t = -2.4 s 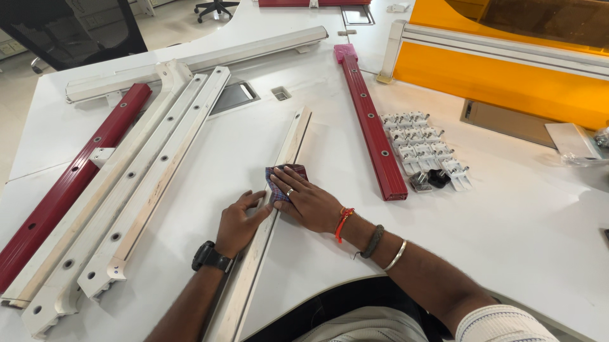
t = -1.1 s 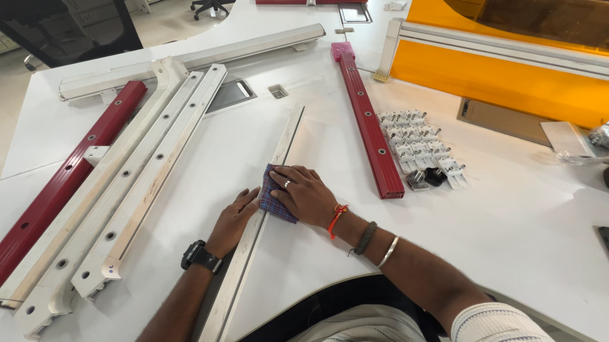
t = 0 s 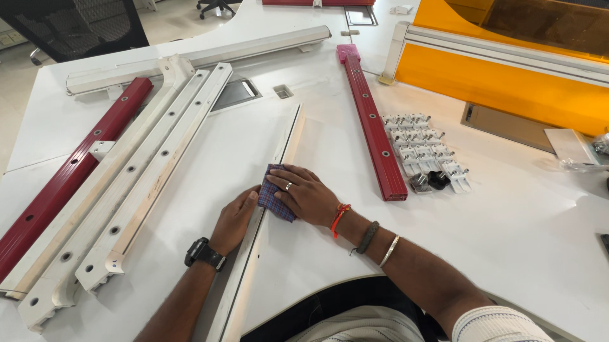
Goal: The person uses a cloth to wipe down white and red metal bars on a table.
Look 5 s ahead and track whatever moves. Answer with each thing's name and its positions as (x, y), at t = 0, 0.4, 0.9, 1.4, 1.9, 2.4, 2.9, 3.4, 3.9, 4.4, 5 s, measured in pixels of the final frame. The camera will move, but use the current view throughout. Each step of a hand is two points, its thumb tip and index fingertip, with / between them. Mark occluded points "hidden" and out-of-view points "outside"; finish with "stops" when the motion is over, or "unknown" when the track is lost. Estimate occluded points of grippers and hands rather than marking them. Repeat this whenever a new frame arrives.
blue and maroon plaid cloth: (274, 194) (274, 192) (269, 193) (270, 189) (271, 188) (265, 192) (272, 196) (271, 197) (270, 195) (256, 231) (240, 297)
left hand: (253, 195)/(259, 189) (262, 203)/(261, 204) (237, 189)/(243, 195) (239, 189)/(242, 195) (264, 211)/(248, 178) (245, 199)/(247, 181) (243, 205)/(256, 185) (243, 196)/(253, 182) (248, 207)/(249, 182) (227, 194)/(230, 180) (229, 194)/(232, 181)
right hand: (277, 194)/(269, 176) (271, 209)/(271, 174) (275, 199)/(284, 165) (293, 179)/(288, 172) (296, 176)/(285, 158) (289, 183)/(276, 172) (297, 189)/(288, 184) (288, 192)/(287, 193) (289, 184)/(289, 173) (259, 301)/(235, 249) (242, 321)/(211, 323)

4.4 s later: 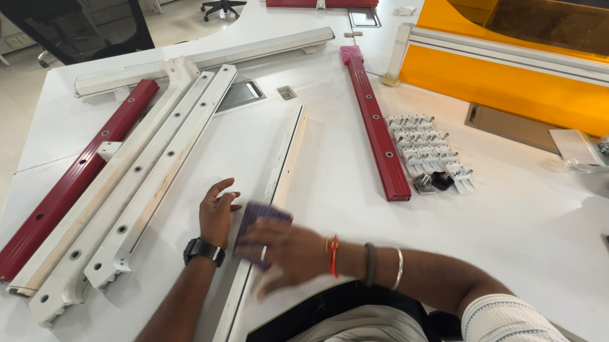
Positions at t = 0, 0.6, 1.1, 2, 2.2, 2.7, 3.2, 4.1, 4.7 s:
blue and maroon plaid cloth: (259, 231) (243, 296) (281, 202) (262, 246) (271, 205) (267, 192) (266, 187) (281, 190) (289, 174)
white metal bar with groove: (264, 222) (264, 221) (288, 184) (300, 165) stops
left hand: (230, 194)/(233, 181) (232, 195)/(235, 181) (232, 199)/(235, 186) (236, 198)/(241, 186) (237, 197)/(241, 185) (239, 192)/(243, 183) (249, 195)/(257, 189) (256, 198)/(261, 195) (290, 226)/(264, 194)
right hand: (263, 300)/(239, 248) (246, 320)/(215, 322) (290, 223)/(262, 218) (271, 255)/(246, 246) (279, 225)/(261, 203) (284, 199)/(274, 172) (272, 193)/(268, 175) (297, 202)/(276, 192) (300, 194)/(285, 176)

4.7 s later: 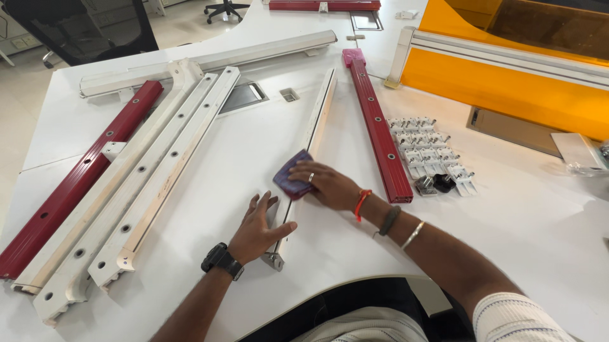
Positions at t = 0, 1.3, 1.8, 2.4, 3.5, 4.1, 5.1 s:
blue and maroon plaid cloth: (295, 175) (307, 148) (304, 157) (290, 199) (300, 180) (301, 181) (301, 188)
white metal bar with groove: (303, 165) (305, 166) (305, 168) (288, 208) (288, 210) (287, 210) (286, 220)
left hand: (295, 227)/(270, 194) (292, 225)/(278, 197) (287, 229)/(276, 203) (295, 232)/(285, 204) (290, 229)/(278, 201) (288, 229)/(277, 205) (293, 229)/(280, 208)
right hand: (305, 195)/(291, 176) (313, 168)/(302, 146) (314, 177)/(297, 159) (297, 217)/(278, 196) (308, 185)/(288, 178) (307, 187)/(289, 182) (310, 201)/(289, 186)

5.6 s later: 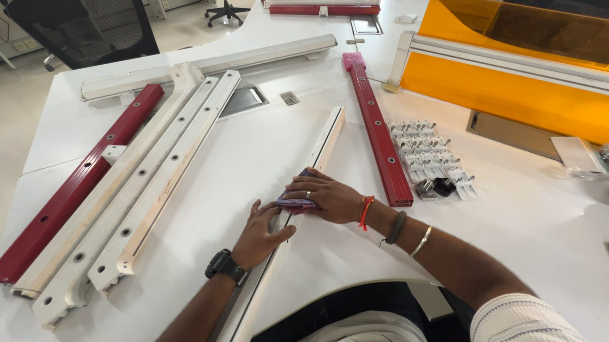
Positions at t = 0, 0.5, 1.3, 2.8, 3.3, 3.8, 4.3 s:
blue and maroon plaid cloth: (297, 198) (311, 151) (314, 144) (331, 111) (318, 135) (329, 119) (332, 119)
right hand: (304, 214)/(286, 195) (311, 160)/(312, 150) (314, 152)/(315, 147) (327, 117)/(332, 113) (316, 142)/(324, 135) (329, 127)/(332, 125) (330, 125)/(336, 118)

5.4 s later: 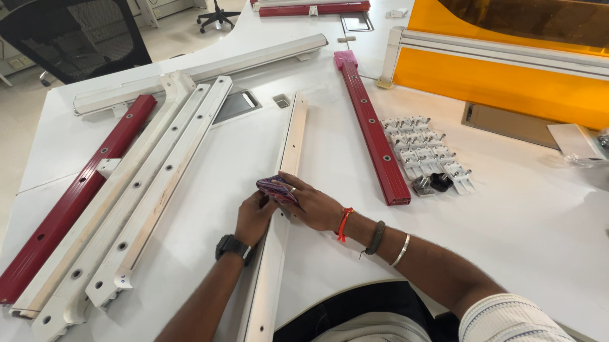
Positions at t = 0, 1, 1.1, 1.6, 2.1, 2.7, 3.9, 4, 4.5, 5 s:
blue and maroon plaid cloth: (276, 189) (272, 256) (273, 257) (272, 259) (274, 260) (274, 253) (278, 236) (278, 234) (275, 246) (275, 250)
white metal bar with groove: (278, 217) (286, 172) (287, 171) (287, 172) (290, 172) (291, 171) (284, 167) stops
left hand: (276, 198)/(274, 194) (287, 156)/(280, 146) (288, 156)/(281, 147) (287, 159)/(280, 152) (269, 206)/(274, 194) (260, 213)/(269, 206) (259, 230)/(258, 206) (258, 230)/(258, 207) (252, 217)/(261, 206) (259, 218)/(262, 205)
right hand: (282, 201)/(272, 184) (281, 281)/(260, 241) (280, 275)/(259, 240) (287, 277)/(262, 242) (283, 281)/(263, 245) (277, 251)/(260, 234) (289, 243)/(263, 229) (286, 243)/(264, 226) (289, 254)/(267, 231) (289, 262)/(264, 248)

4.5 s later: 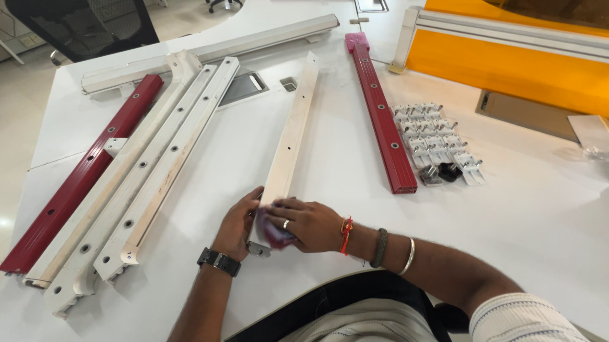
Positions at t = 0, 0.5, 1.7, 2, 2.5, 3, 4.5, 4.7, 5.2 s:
blue and maroon plaid cloth: (276, 230) (275, 234) (273, 255) (274, 260) (290, 175) (281, 215) (286, 157) (278, 171) (272, 189)
white metal bar with groove: (287, 150) (286, 151) (285, 151) (283, 152) (284, 152) (282, 160) (268, 194) (268, 197) (267, 205)
left hand: (253, 201)/(263, 190) (260, 202)/(264, 189) (257, 202)/(261, 191) (258, 202)/(261, 190) (257, 203)/(260, 190) (263, 219)/(259, 194) (257, 239)/(245, 229) (263, 243)/(245, 236) (266, 211)/(250, 199)
right hand: (289, 238)/(268, 215) (289, 246)/(264, 232) (286, 261)/(253, 254) (283, 259)/(254, 257) (290, 191)/(281, 167) (289, 219)/(267, 202) (285, 169)/(280, 152) (283, 180)/(266, 161) (282, 191)/(259, 181)

